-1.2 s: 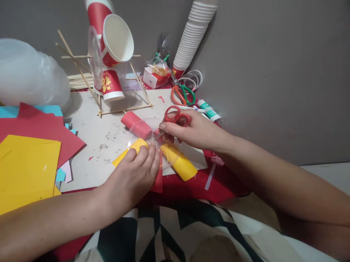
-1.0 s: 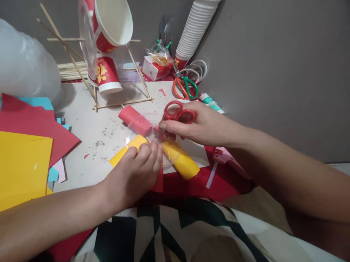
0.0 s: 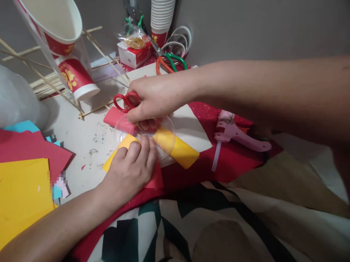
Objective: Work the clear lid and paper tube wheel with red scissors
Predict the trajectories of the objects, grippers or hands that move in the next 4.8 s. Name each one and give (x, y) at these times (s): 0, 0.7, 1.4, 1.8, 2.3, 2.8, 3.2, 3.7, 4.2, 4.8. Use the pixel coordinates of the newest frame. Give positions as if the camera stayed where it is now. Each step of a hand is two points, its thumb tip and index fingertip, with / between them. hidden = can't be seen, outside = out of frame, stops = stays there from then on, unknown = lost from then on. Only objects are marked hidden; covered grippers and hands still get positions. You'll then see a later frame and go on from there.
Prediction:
red-handled scissors: (131, 109) (143, 125) (151, 106) (149, 113) (150, 112) (150, 115) (145, 119) (131, 118) (141, 123) (139, 117)
right hand: (134, 118)/(146, 126) (132, 139)/(156, 135) (138, 112)/(152, 123) (136, 119)/(151, 129) (137, 114)/(151, 128) (137, 115)/(152, 130) (134, 125)/(153, 129) (128, 130)/(145, 127) (130, 125)/(149, 131) (131, 121)/(147, 125)

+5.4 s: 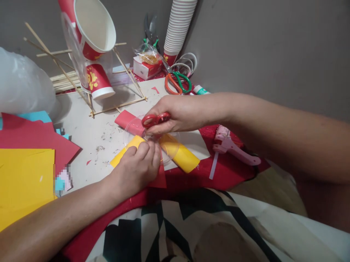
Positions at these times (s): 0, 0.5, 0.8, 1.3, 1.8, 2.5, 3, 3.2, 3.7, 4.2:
red-handled scissors: (155, 122) (167, 118) (171, 116) (167, 122) (166, 122) (156, 120) (155, 125) (152, 123) (158, 121) (150, 122)
left hand: (151, 153)/(156, 144) (151, 153)/(157, 143) (154, 155)/(158, 144) (153, 156)/(158, 144) (153, 155)/(158, 144) (153, 155)/(157, 145) (154, 156)/(156, 148) (152, 157)/(156, 146) (144, 130)/(140, 110) (164, 123)/(158, 110)
right hand: (147, 133)/(162, 130) (154, 119)/(165, 130) (156, 116)/(170, 130) (155, 122)/(172, 131) (153, 124)/(167, 133) (146, 128)/(164, 130) (143, 137)/(161, 135) (141, 135)/(160, 133) (145, 129)/(165, 130) (154, 133)/(160, 134)

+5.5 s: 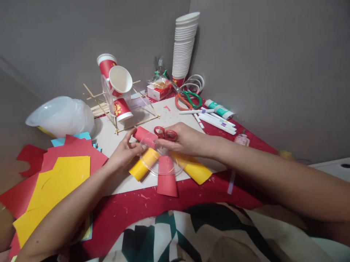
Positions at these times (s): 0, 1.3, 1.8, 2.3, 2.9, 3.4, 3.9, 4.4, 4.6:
red-handled scissors: (165, 135) (174, 138) (172, 138) (172, 145) (173, 140) (174, 141) (176, 134) (169, 144) (164, 140)
left hand: (149, 146)/(137, 129) (153, 152)/(149, 135) (152, 153)/(151, 137) (153, 153)/(152, 136) (153, 152)/(152, 137) (154, 153)/(152, 136) (146, 147)/(147, 136) (161, 159)/(161, 172) (155, 155)/(149, 168)
right hand: (155, 141)/(169, 143) (158, 144)/(169, 150) (160, 141)/(168, 150) (162, 150)/(168, 156) (163, 142)/(166, 148) (163, 144)/(166, 151) (162, 134)/(169, 139) (147, 151)/(163, 149) (182, 136)/(182, 130)

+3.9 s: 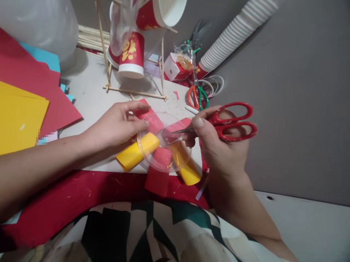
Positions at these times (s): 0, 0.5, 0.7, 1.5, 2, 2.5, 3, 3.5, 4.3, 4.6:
red-handled scissors: (214, 127) (241, 140) (212, 128) (186, 158) (208, 155) (198, 149) (196, 148) (213, 146) (265, 139) (256, 145)
clear lid wheel with red and yellow paper tubes: (164, 142) (177, 147) (180, 147) (178, 150) (167, 142) (166, 141) (166, 142) (170, 120) (194, 143) (191, 153)
left hand: (149, 125)/(153, 111) (192, 155)/(177, 169) (186, 144)/(161, 158) (184, 154)/(159, 172) (153, 134)/(153, 113) (153, 136)/(155, 114) (152, 137)/(158, 117) (153, 121)/(157, 92) (172, 133)/(169, 101) (176, 144)/(170, 115)
right hand: (193, 118)/(193, 128) (199, 137)/(203, 141) (250, 135)/(249, 125) (193, 163)/(201, 168) (203, 166)/(235, 166) (196, 158)/(222, 154) (198, 159)/(230, 153) unknown

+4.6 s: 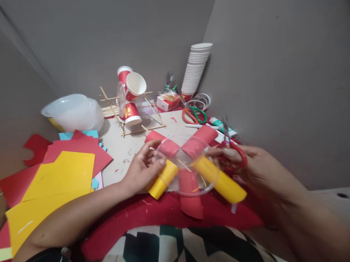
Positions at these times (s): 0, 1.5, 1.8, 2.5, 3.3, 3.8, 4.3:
red-handled scissors: (230, 146) (256, 122) (231, 122) (232, 122) (228, 127) (227, 119) (243, 129)
clear lid wheel with red and yellow paper tubes: (185, 164) (178, 138) (169, 146) (174, 142) (171, 147) (170, 147) hidden
right hand: (214, 155)/(209, 157) (250, 123)/(221, 129) (220, 125)/(201, 131) (224, 125)/(207, 130) (217, 133)/(203, 135) (219, 123)/(204, 126) (232, 133)/(223, 151)

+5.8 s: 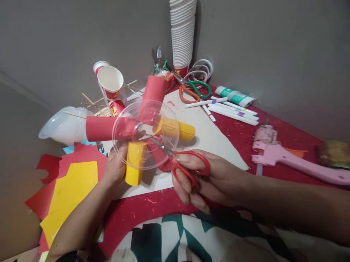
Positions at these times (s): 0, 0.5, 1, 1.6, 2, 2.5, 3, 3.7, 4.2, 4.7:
red-handled scissors: (176, 158) (178, 153) (174, 160) (176, 159) (177, 137) (173, 137) (189, 133) (179, 137) (176, 139) (169, 161)
clear lid wheel with red and yellow paper tubes: (145, 134) (152, 138) (150, 152) (141, 164) (141, 167) (143, 159) (138, 170) (145, 169) (145, 168) (151, 188)
left hand: (131, 139)/(132, 140) (139, 140)/(141, 143) (140, 160)/(145, 160) (123, 181)/(128, 181) (123, 177)/(130, 177) (132, 169)/(129, 169) (126, 177)/(120, 177) (126, 177)/(122, 173) (132, 172)/(126, 168) (126, 184)/(130, 173)
right hand: (175, 156)/(189, 194) (172, 149)/(190, 174) (163, 161)/(181, 179) (168, 175)/(185, 186) (172, 147)/(177, 151) (168, 147)/(172, 151) (174, 144)/(177, 140) (167, 148)/(168, 148) (163, 153)/(167, 148) (170, 171)/(180, 180)

